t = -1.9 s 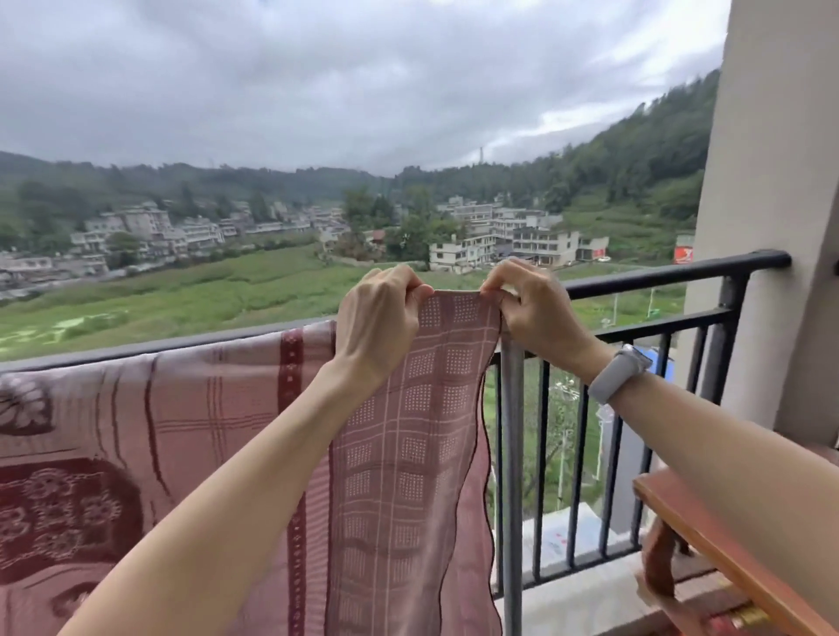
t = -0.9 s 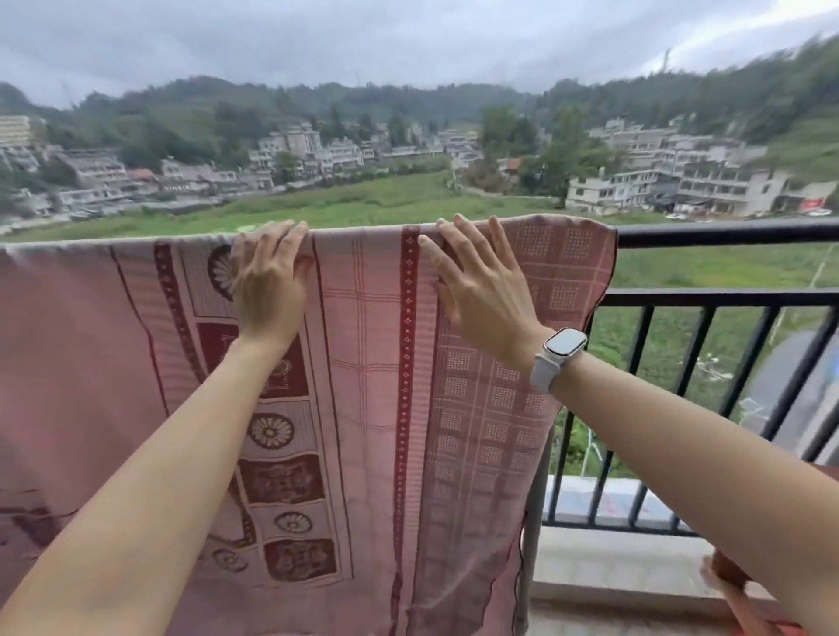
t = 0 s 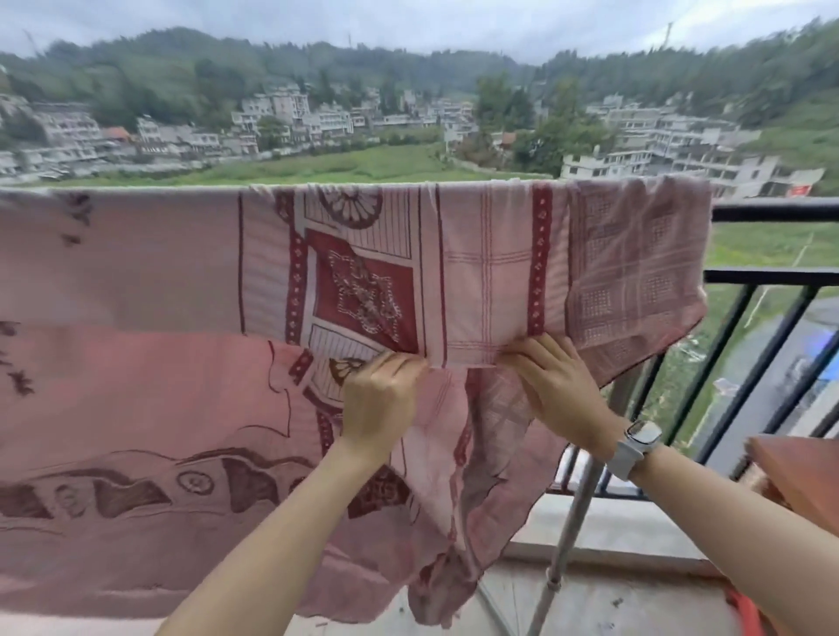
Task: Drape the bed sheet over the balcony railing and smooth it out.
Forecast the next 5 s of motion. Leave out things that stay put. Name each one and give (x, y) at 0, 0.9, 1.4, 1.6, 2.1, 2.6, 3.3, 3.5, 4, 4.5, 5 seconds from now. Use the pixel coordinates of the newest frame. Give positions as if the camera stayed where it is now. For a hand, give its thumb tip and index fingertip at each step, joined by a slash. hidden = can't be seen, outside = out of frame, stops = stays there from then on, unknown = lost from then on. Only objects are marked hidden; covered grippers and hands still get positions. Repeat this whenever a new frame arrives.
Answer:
pink patterned bed sheet: (275, 380) (370, 364) (400, 366) (374, 375) (40, 344) (40, 344) (40, 344) (40, 344) (40, 344) outside outside
left hand: (415, 371)/(424, 364) (513, 449)/(502, 388) (548, 457)/(546, 410) (498, 433)/(499, 387) (155, 391)/(142, 343) outside outside outside outside outside outside
right hand: (516, 373)/(503, 361) (635, 399)/(634, 412) (678, 411)/(675, 407) (632, 387)/(656, 365) (257, 376)/(232, 339) outside outside outside outside outside outside

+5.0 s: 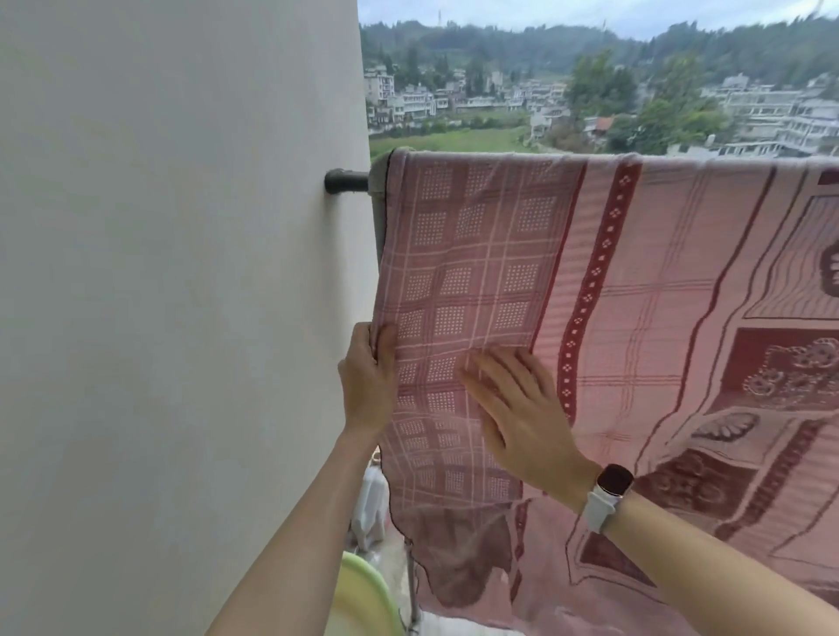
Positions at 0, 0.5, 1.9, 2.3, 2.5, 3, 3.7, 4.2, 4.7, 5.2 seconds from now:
pink patterned bed sheet: (629, 380) (647, 401) (653, 377) (632, 343) (627, 365) (644, 390) (775, 379) outside outside outside
left hand: (389, 323)/(386, 352) (413, 302)/(414, 301) (389, 136)/(394, 167) (344, 119)/(355, 146) (341, 179)/(348, 201) (435, 301)/(416, 253) (664, 459)/(645, 391) (773, 411)/(711, 386) (762, 490)/(745, 465) (830, 237)/(837, 172)
right hand: (486, 405)/(462, 371) (513, 375)/(490, 346) (543, 219)/(533, 182) (581, 154)/(578, 161) (562, 223)/(556, 234) (610, 325)/(609, 286) (796, 414)/outside (835, 359)/(827, 367) outside outside

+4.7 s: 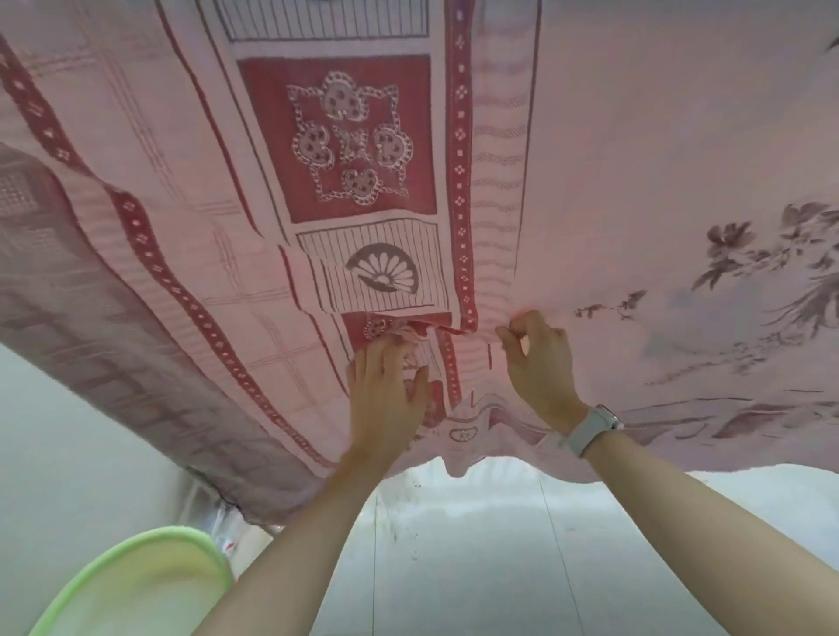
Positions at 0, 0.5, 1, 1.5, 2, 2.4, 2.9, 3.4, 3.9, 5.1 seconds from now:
pink patterned bed sheet: (498, 243) (491, 307) (491, 307) (181, 264) (256, 325) (316, 282) (313, 276) (302, 273) (71, 291) (331, 248)
left hand: (420, 367)/(411, 348) (340, 89)/outside outside outside outside (8, 325)/outside (47, 432)/(58, 441) (11, 390)/(14, 381) outside outside
right hand: (501, 329)/(507, 337) (470, 103)/(451, 10) (163, 72)/(164, 3) outside outside (136, 405)/(120, 373) (132, 455)/(118, 430) (136, 421)/(130, 397) outside (171, 30)/outside

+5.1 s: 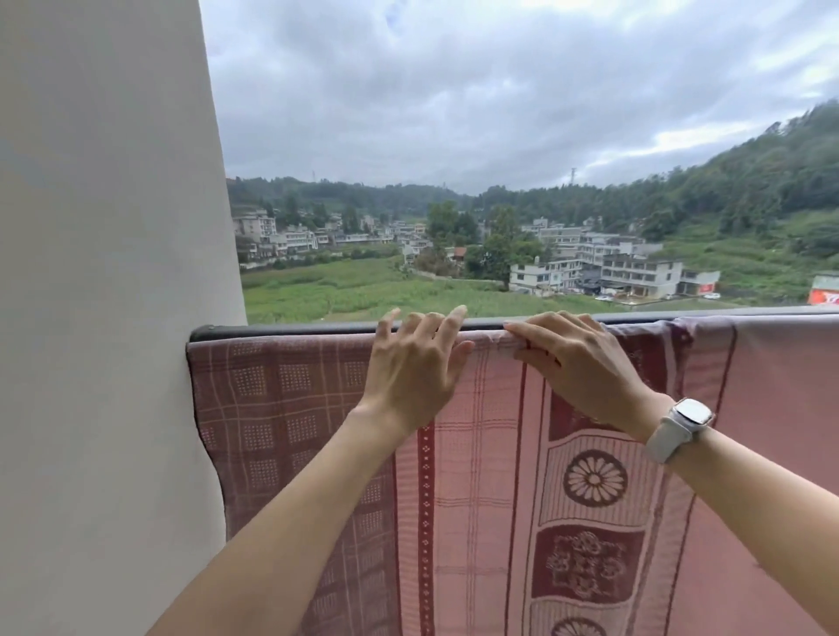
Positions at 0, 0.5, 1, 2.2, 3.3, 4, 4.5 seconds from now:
pink patterned bed sheet: (551, 479) (602, 484) (768, 471) outside outside outside outside
left hand: (468, 340)/(458, 316) (541, 354)/(533, 320) (682, 346)/(654, 318) (783, 336)/(788, 334) outside outside outside
right hand: (519, 352)/(511, 324) (707, 345)/(692, 314) (783, 328)/(780, 332) outside outside outside outside

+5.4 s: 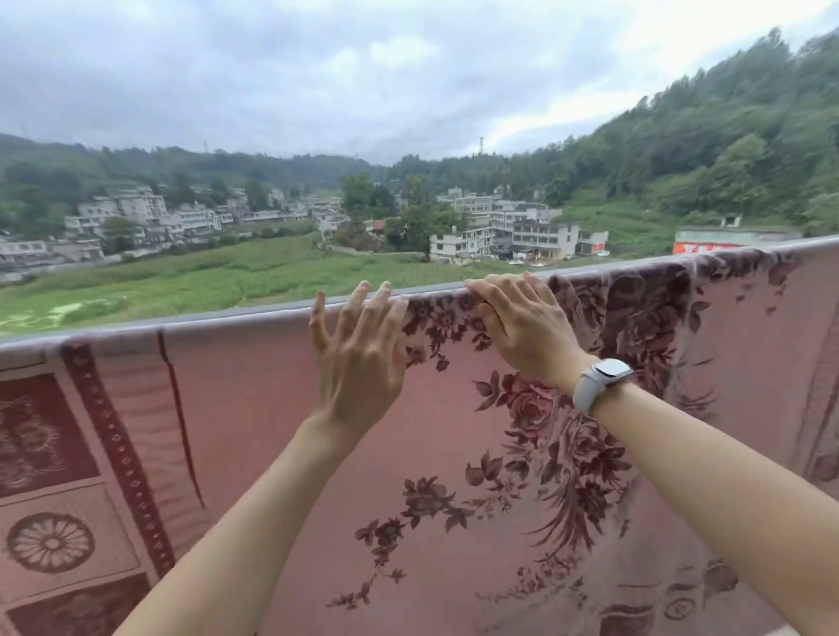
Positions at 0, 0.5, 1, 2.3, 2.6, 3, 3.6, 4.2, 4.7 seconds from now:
pink patterned bed sheet: (459, 459) (323, 472) (333, 463) (714, 369) (702, 360) (733, 350) (835, 339) (838, 308) outside
left hand: (398, 333)/(400, 300) (203, 340)/(189, 314) (275, 330)/(268, 322) (697, 253)/(676, 255) (724, 251)/(696, 237) (767, 245)/(747, 235) outside/(829, 255) outside outside
right hand: (481, 307)/(472, 286) (302, 324)/(301, 303) (412, 306)/(414, 292) (739, 251)/(728, 252) (757, 251)/(749, 255) (796, 254)/(786, 254) outside outside outside

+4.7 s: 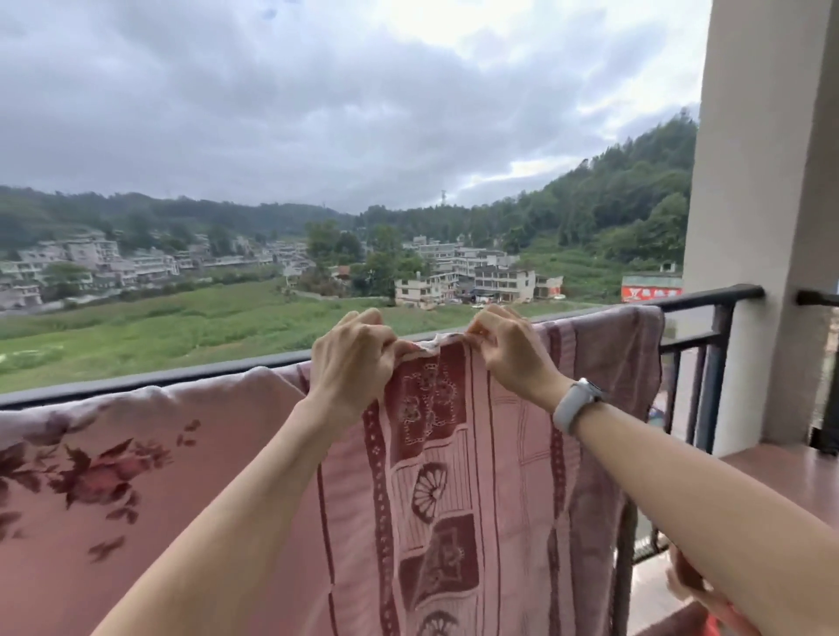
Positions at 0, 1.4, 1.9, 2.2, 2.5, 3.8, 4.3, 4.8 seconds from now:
pink patterned bed sheet: (341, 492) (521, 430) (560, 456) (583, 460) (558, 484) (659, 438) (575, 491) (564, 503)
left hand: (411, 338)/(392, 349) (602, 328)/(590, 322) (618, 315)/(612, 310) (682, 357)/(666, 341) (686, 468)/(651, 452) (722, 484)/(719, 510) (687, 607)/(713, 623) (712, 620)/(728, 634)
right hand: (466, 336)/(468, 338) (667, 309)/(661, 310) (672, 331)/(671, 332) (691, 337)/(685, 331) (671, 427)/(670, 435) (643, 398)/(634, 404) (620, 486)/(602, 480) (614, 476)/(616, 482)

